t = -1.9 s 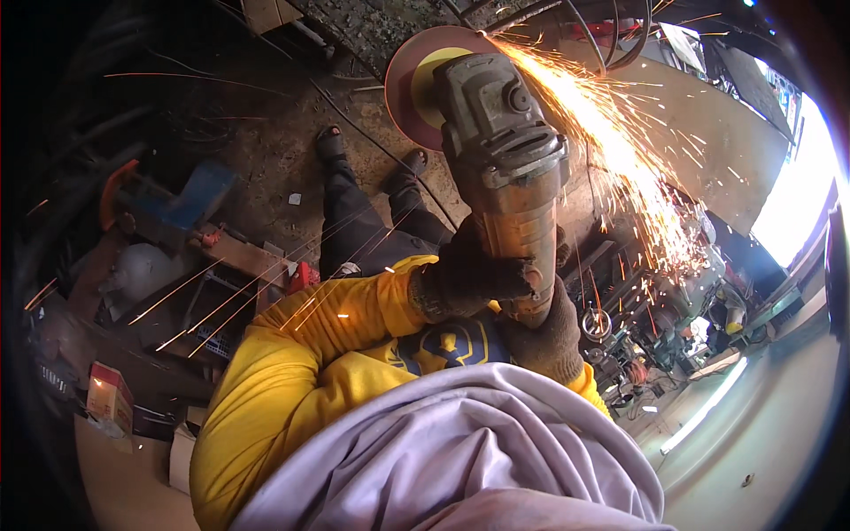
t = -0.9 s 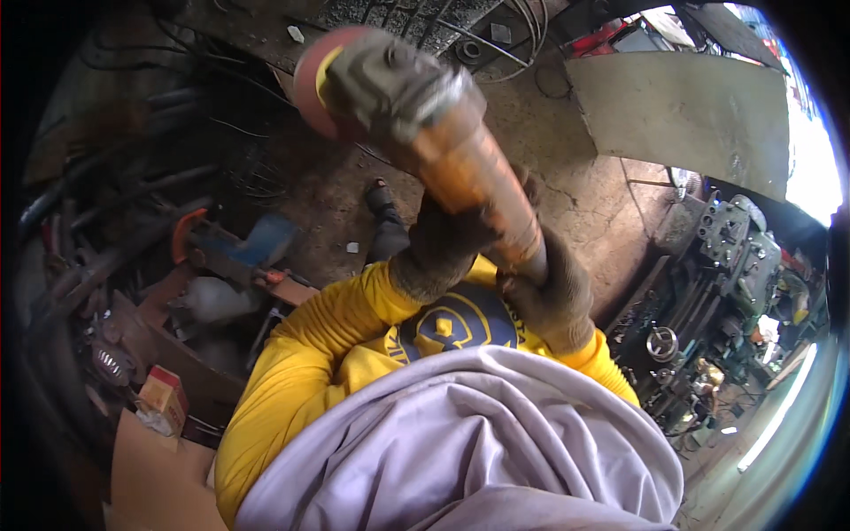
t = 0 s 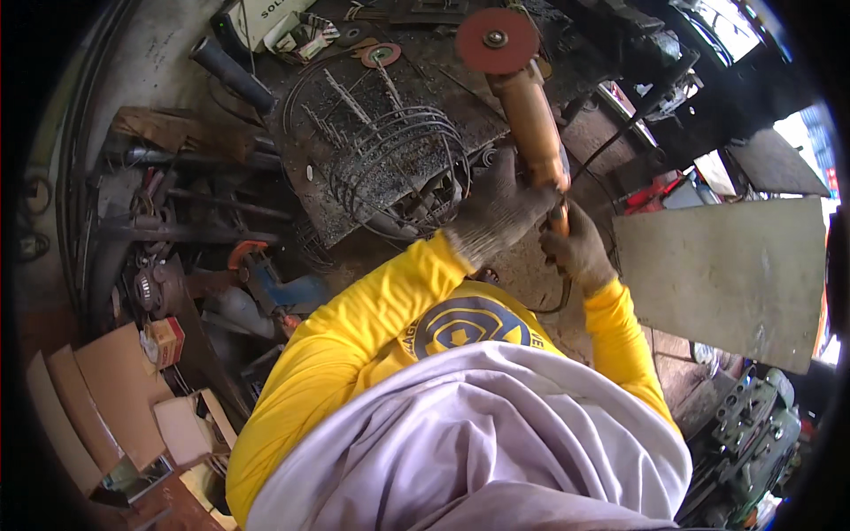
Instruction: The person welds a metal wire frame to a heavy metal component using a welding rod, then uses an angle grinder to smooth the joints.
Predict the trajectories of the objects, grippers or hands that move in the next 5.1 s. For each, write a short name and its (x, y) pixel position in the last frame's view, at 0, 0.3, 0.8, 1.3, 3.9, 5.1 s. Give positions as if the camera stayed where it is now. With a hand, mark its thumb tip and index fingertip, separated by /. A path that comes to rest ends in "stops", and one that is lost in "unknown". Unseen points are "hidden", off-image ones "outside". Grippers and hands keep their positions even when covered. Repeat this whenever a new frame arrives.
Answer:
orange angle grinder: (527, 117) (497, 84) (494, 79) (491, 75) (498, 86) (498, 86)
curved grey metal rod: hidden (310, 73) (310, 73) (310, 73) (370, 131) (408, 184)
left hand: (560, 189)/(549, 163) (453, 269)/(447, 223) (356, 312)/(346, 295) (317, 279)/(311, 267) (305, 224)/(314, 211) (369, 259)/(352, 237)
right hand: (543, 237)/(544, 210) (543, 156)/(538, 153) (544, 132)/(539, 131) (539, 128)/(550, 117) (450, 134)/(438, 126) (473, 163)/(472, 160)

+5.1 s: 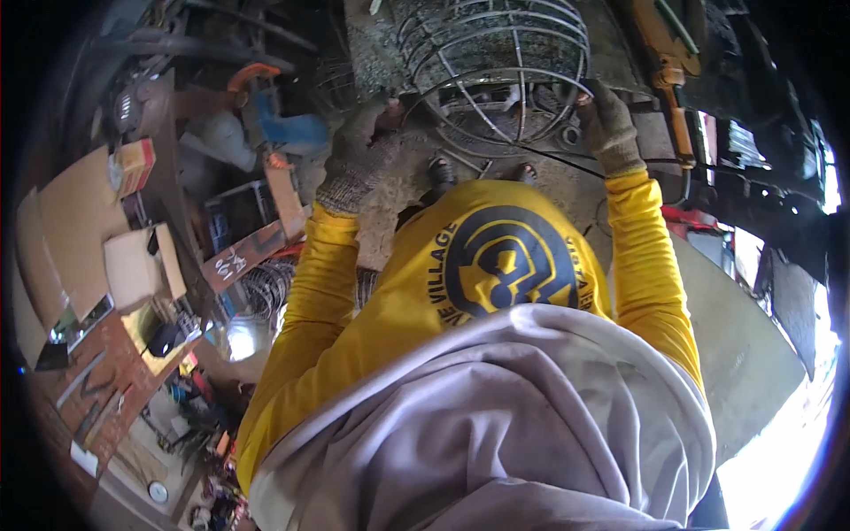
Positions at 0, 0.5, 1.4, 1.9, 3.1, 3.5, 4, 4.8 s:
curved grey metal rod: (494, 72) (491, 39) (489, 38) (481, 47) (494, 59) stops
left hand: (401, 132)/(390, 98) (392, 141)/(397, 99) (395, 94)/(393, 86) (393, 101)/(395, 89) (400, 111)/(396, 93) stops
right hand: (572, 93)/(569, 87) (581, 83)/(568, 85) (614, 101)/(599, 93) (583, 91)/(578, 86) (589, 93)/(585, 84) (589, 92)/(587, 86) (588, 93)/(586, 88) (628, 107)/(616, 105)

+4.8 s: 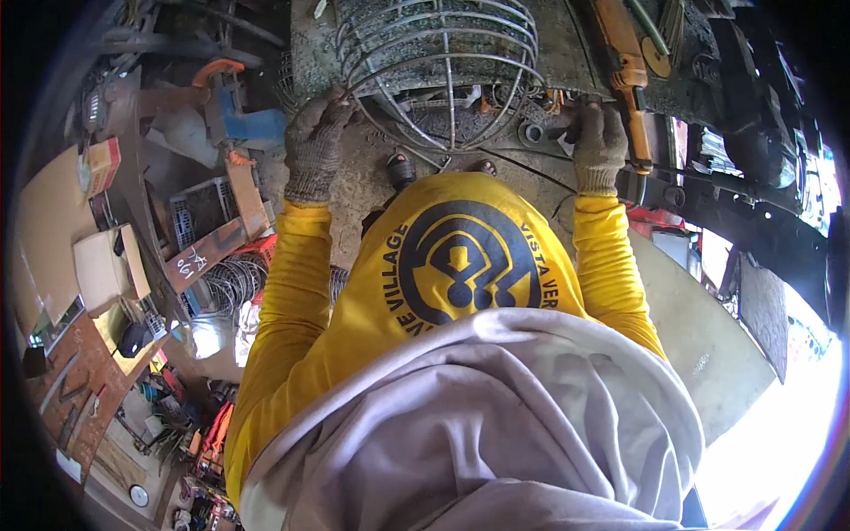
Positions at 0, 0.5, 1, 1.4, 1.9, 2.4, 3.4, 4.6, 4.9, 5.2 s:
curved grey metal rod: (445, 54) (442, 52) (441, 54) (444, 54) (444, 55) (448, 59) (444, 59) (657, 23) (656, 55) (638, 46)
left hand: (346, 106)/(343, 91) (338, 104)/(334, 87) (334, 102)/(341, 91) (341, 107)/(341, 93) (344, 104)/(346, 92) (347, 108)/(346, 95) (343, 108)/(339, 94) outside outside outside
right hand: (588, 107)/(575, 105) (558, 94)/(555, 84) (543, 90)/(544, 81) (544, 89)/(543, 82) (545, 92)/(544, 84) (546, 94)/(545, 87) (601, 100)/(592, 96) (639, 124)/(634, 113) (621, 164)/(617, 153) (610, 152)/(605, 143)

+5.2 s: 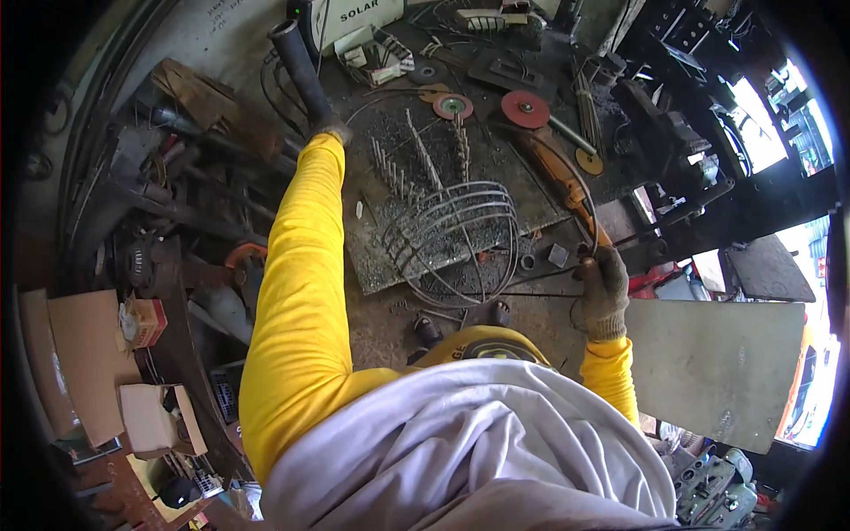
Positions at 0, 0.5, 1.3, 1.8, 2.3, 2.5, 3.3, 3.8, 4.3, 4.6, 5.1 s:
curved grey metal rod: (579, 179) (575, 173) (474, 220) (468, 216) (404, 220) (353, 241) (302, 238) (305, 229) (293, 238) (276, 255) (294, 250)
curved rusty metal rod: (372, 101) (366, 142) (439, 213) (417, 220) (367, 239) (352, 250) (304, 244) (305, 234) (293, 244) (283, 268) (300, 259)
left hand: (340, 132)/(330, 122) (364, 139)/(370, 139) (427, 222)/(436, 204) (426, 245)/(432, 220) (392, 266)/(395, 236) (357, 264)/(378, 230) (276, 221)/(308, 206) (284, 217)/(315, 206) (277, 222)/(298, 220) (251, 223)/(266, 223) (275, 221)/(290, 217)
right hand: (588, 261)/(583, 256) (564, 248)/(554, 238) (474, 275)/(463, 272) (454, 297)/(456, 303) (422, 307)/(419, 301) (411, 317)/(404, 298) (421, 318)/(401, 297) (425, 309)/(405, 290) (426, 313)/(409, 289) (419, 319)/(425, 270) (432, 295)/(432, 267)

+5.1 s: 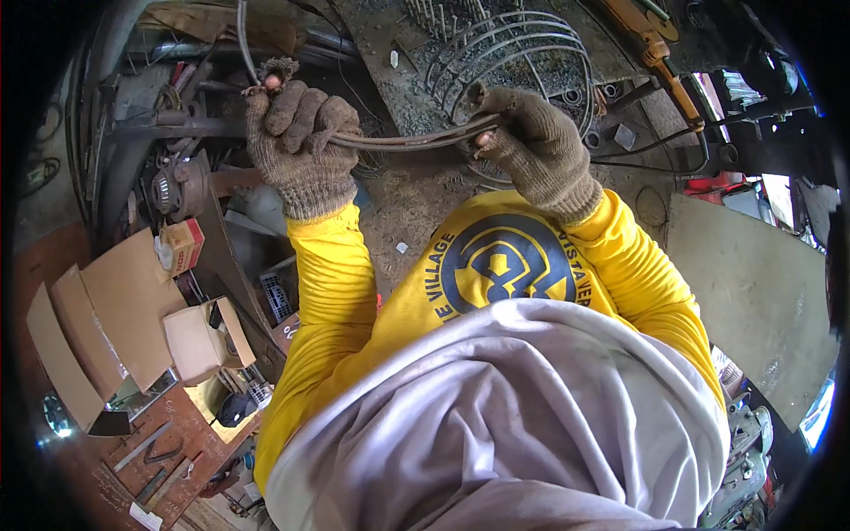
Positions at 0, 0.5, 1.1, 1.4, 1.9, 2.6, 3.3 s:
curved grey metal rod: (282, 113) (283, 119) (313, 123) (317, 126) (414, 154) (734, 20) (729, 171)
curved rusty metal rod: (284, 117) (287, 122) (317, 125) (320, 127) (273, 121) (294, 82) outside
left hand: (255, 91)/(272, 78) (251, 101)/(274, 79) (271, 100)/(291, 69) (281, 98)/(298, 71) (265, 117)/(280, 111) (218, 85)/(229, 77) outside
right hand: (482, 141)/(477, 105) (492, 154)/(486, 127) (498, 164)/(490, 140) (496, 160)/(483, 140) (481, 137)/(473, 112) unknown

